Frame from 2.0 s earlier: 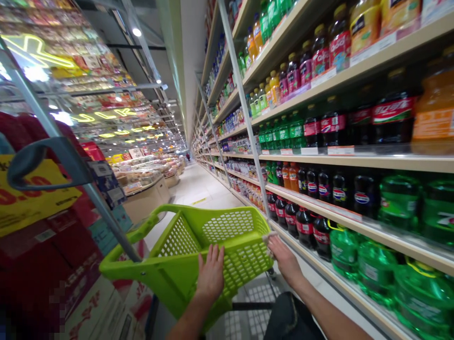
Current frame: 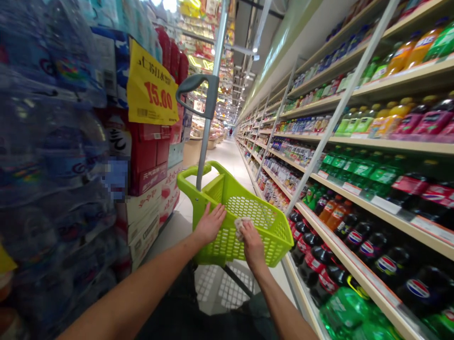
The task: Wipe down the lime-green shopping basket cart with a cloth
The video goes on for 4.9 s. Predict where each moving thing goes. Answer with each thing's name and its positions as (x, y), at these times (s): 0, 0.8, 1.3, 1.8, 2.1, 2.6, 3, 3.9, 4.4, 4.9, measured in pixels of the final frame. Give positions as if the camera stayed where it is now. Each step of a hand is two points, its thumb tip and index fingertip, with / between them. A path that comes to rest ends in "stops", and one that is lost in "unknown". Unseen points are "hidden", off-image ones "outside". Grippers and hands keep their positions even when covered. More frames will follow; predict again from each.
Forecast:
small white cloth: (241, 227) (214, 212) (193, 203) (188, 211) (193, 167) (199, 146) (199, 161) (206, 189) (221, 202) (229, 206)
left hand: (215, 226)/(227, 212) (193, 224)/(203, 208) (172, 215)/(178, 195) (174, 200)/(180, 182) (177, 197)/(187, 181) (176, 200)/(189, 183) (178, 199)/(192, 184) (179, 201)/(195, 185) (195, 206)/(211, 192) (216, 214)/(225, 199)
right hand: (246, 243)/(238, 235) (222, 227)/(212, 220) (195, 214)/(187, 209) (187, 211)/(181, 208) (192, 173)/(187, 172) (199, 159)/(194, 156) (203, 167)/(200, 164) (209, 194)/(205, 192) (221, 206)/(218, 196) (232, 213)/(227, 203)

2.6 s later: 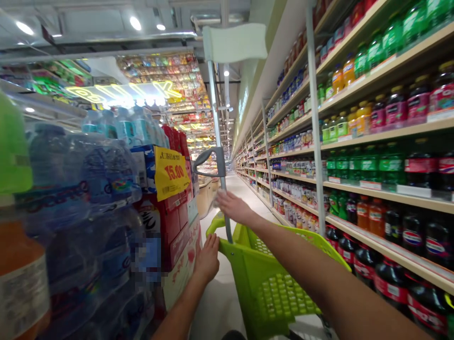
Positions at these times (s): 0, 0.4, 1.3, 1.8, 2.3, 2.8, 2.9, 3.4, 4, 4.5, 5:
lime-green shopping basket cart: (273, 269) (273, 267) (281, 258) (281, 261) (283, 258) (282, 258) (281, 258) (281, 261) (274, 262) stops
small white cloth: (218, 199) (222, 212) (236, 237) (254, 245) (262, 246) (265, 250) (279, 252) (286, 240) (328, 262) (325, 258) (321, 254)
left hand: (211, 259)/(218, 236) (213, 257)/(221, 235) (215, 259)/(223, 236) (232, 259)/(240, 237) (254, 260)/(256, 240) (258, 260)/(260, 242) (257, 264)/(259, 244) (257, 275)/(256, 247) (250, 272)/(252, 247) (252, 272)/(253, 247) (253, 273)/(254, 248)
right hand: (222, 210)/(217, 209) (228, 217)/(224, 214) (240, 241)/(236, 240) (255, 249)/(248, 240) (268, 253)/(259, 243) (270, 253)/(263, 246) (282, 256)/(274, 246) (289, 247)/(280, 237) (330, 267)/(317, 255) unknown

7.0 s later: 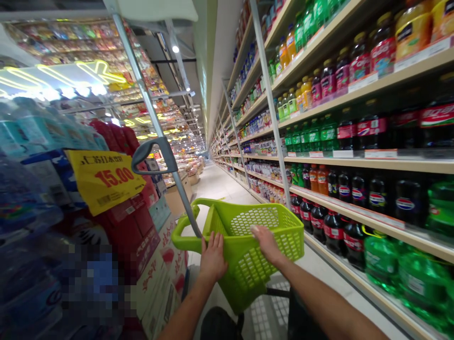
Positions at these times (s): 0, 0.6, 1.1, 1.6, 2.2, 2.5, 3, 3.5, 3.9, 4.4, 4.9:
lime-green shopping basket cart: (241, 243) (242, 241) (244, 240) (246, 240) (248, 242) (248, 236) (245, 234) (236, 239) (228, 240) (230, 243) (232, 242)
small white cloth: (254, 230) (235, 232) (237, 233) (241, 230) (231, 231) (222, 230) (218, 224) (229, 219) (235, 223) (223, 224) (224, 223)
left hand: (225, 260)/(221, 234) (226, 260)/(222, 234) (229, 259)/(225, 233) (226, 256)/(226, 234) (210, 242)/(207, 237) (216, 239)/(212, 235) (217, 239)/(213, 237) (234, 239)/(229, 231) (231, 246)/(224, 221) (221, 246)/(215, 221) (220, 247)/(218, 222)
right hand: (259, 234)/(251, 229) (245, 237)/(236, 232) (249, 238)/(239, 232) (249, 235)/(240, 230) (240, 235)/(228, 227) (232, 227)/(221, 219) (225, 225)/(213, 228) (238, 223)/(227, 223) (245, 227)/(230, 221) (236, 225)/(224, 220) (237, 225)/(225, 221)

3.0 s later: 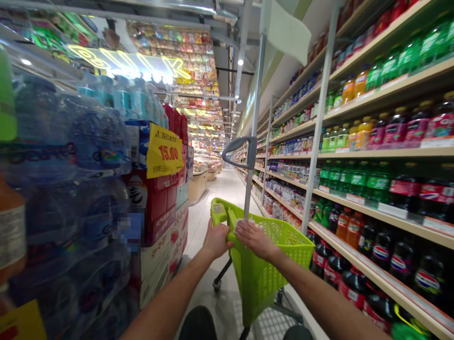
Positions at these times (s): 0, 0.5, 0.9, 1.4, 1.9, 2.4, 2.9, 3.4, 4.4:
lime-green shopping basket cart: (262, 249) (252, 250) (243, 247) (244, 251) (247, 251) (249, 251) (247, 251) (245, 252) (247, 257)
small white cloth: (239, 228) (250, 228) (255, 234) (242, 230) (244, 230) (244, 231) (262, 231) (239, 227) (256, 235)
left hand: (233, 242)/(229, 238) (250, 249)/(246, 238) (243, 255)/(244, 227) (234, 250)/(235, 224) (234, 250)/(238, 226) (236, 250)/(240, 226) (263, 239)/(262, 223) (240, 232)/(243, 226) (247, 239)/(253, 233)
right hand: (245, 231)/(234, 229) (258, 235)/(247, 231) (264, 242)/(251, 230) (255, 236)/(245, 227) (256, 236)/(245, 228) (253, 237)/(244, 229) (270, 220)/(267, 210) (271, 234)/(271, 223) (274, 238)/(274, 227)

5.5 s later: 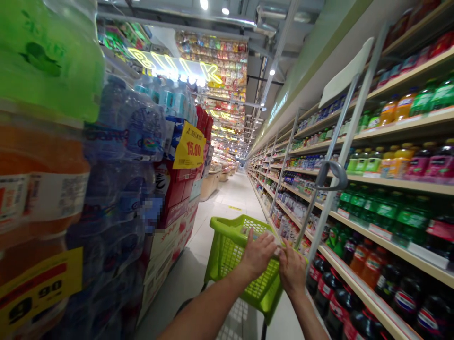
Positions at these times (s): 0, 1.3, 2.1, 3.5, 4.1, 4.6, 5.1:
small white cloth: (275, 245) (277, 248) (247, 229) (233, 224) (256, 232) (271, 243) (278, 247)
left hand: (271, 250)/(277, 247) (271, 248)/(275, 245) (250, 234)/(254, 231) (238, 229)/(244, 225) (249, 236)/(256, 231) (263, 243)/(270, 240) (268, 246)/(274, 243)
right hand: (281, 252)/(282, 238) (287, 247)/(293, 234) (288, 250)/(292, 236) (286, 244)/(290, 231) (285, 240)/(289, 228) (287, 243)/(290, 230) (293, 245)/(296, 234)

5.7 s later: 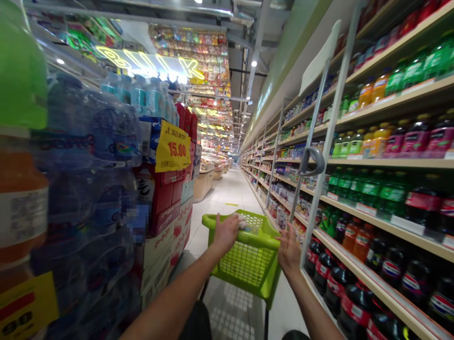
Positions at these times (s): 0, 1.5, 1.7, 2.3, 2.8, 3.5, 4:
lime-green shopping basket cart: (245, 251) (244, 250) (244, 247) (251, 245) (242, 247) (252, 266) (259, 267)
small white cloth: (242, 223) (238, 221) (222, 218) (261, 236) (282, 251) (248, 251) (215, 244)
left hand: (241, 228)/(246, 223) (237, 227)/(242, 222) (219, 217)/(222, 216) (259, 242)/(262, 240) (276, 258)/(283, 250) (250, 258)/(256, 250) (214, 256)/(222, 245)
right hand: (284, 232)/(286, 222) (279, 232)/(281, 221) (263, 236)/(261, 228) (270, 235)/(263, 232) (289, 246)/(281, 238) (295, 262)/(294, 257) (291, 263)/(291, 254)

